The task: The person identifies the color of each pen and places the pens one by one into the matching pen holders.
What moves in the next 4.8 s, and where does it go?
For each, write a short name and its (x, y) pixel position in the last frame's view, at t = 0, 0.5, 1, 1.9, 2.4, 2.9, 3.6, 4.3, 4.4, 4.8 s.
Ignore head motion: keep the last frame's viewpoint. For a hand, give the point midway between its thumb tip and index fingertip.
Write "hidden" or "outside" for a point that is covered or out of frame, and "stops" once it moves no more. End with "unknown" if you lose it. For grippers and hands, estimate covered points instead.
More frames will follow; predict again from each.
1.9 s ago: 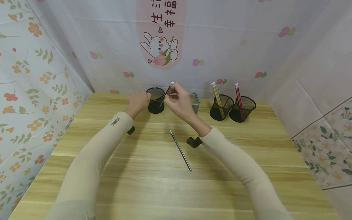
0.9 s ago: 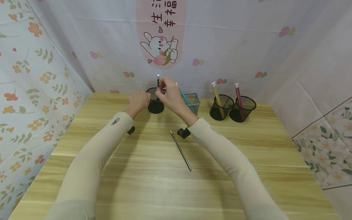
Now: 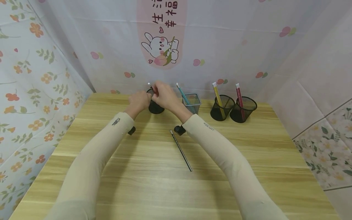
right hand: (157, 94) (159, 95) (165, 93) (175, 101) (181, 115) (181, 126) (176, 136) (176, 140) stops

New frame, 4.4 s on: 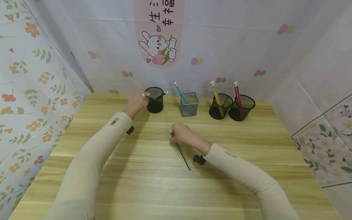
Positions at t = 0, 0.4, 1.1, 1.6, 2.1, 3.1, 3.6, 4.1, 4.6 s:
black pencil with white eraser: (180, 150) (180, 149) (181, 147) (180, 139) (178, 128) (174, 114) (170, 110) (167, 101) (162, 95)
right hand: (176, 139) (175, 138) (176, 137) (175, 128) (175, 115) (173, 103) (171, 100) (168, 94) (164, 89)

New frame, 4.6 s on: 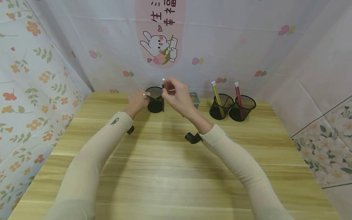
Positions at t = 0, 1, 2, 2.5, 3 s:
black pencil with white eraser: (163, 95) (157, 86) (157, 92) (153, 98) (153, 98)
right hand: (165, 88) (159, 77) (156, 87) (156, 89) (162, 91)

